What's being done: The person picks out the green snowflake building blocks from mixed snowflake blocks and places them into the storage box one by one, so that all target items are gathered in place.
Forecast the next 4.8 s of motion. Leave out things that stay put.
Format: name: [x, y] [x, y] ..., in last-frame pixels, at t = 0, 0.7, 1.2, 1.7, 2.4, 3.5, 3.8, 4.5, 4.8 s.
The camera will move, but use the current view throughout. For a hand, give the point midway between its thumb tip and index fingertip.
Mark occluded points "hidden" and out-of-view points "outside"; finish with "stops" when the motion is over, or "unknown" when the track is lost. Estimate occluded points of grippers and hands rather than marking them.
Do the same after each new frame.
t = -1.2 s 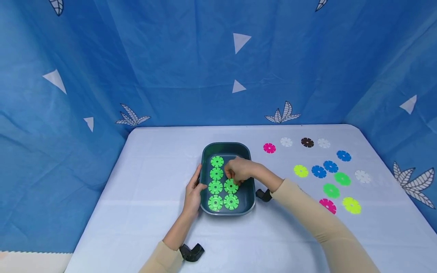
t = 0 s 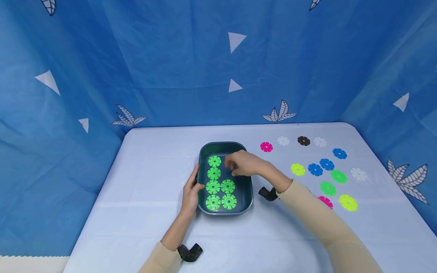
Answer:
green snowflake block: [328, 189] [328, 189] [328, 189] [328, 189] [326, 181] [235, 157] [229, 160] [229, 169] [227, 171]
right hand: [229, 173] [297, 171] [333, 184] [330, 190] [331, 180] [238, 154] [229, 157] [229, 166] [229, 167]

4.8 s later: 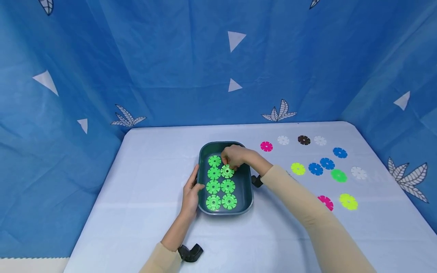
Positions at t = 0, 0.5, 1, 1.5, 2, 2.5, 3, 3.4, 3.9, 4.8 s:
green snowflake block: [339, 176] [339, 176] [339, 176] [339, 176] [339, 176] [339, 176] [340, 175] [340, 175] [335, 170] [243, 147]
right hand: [229, 168] [230, 168] [227, 167] [253, 163] [334, 163] [344, 173] [344, 177] [345, 177] [343, 167] [245, 142]

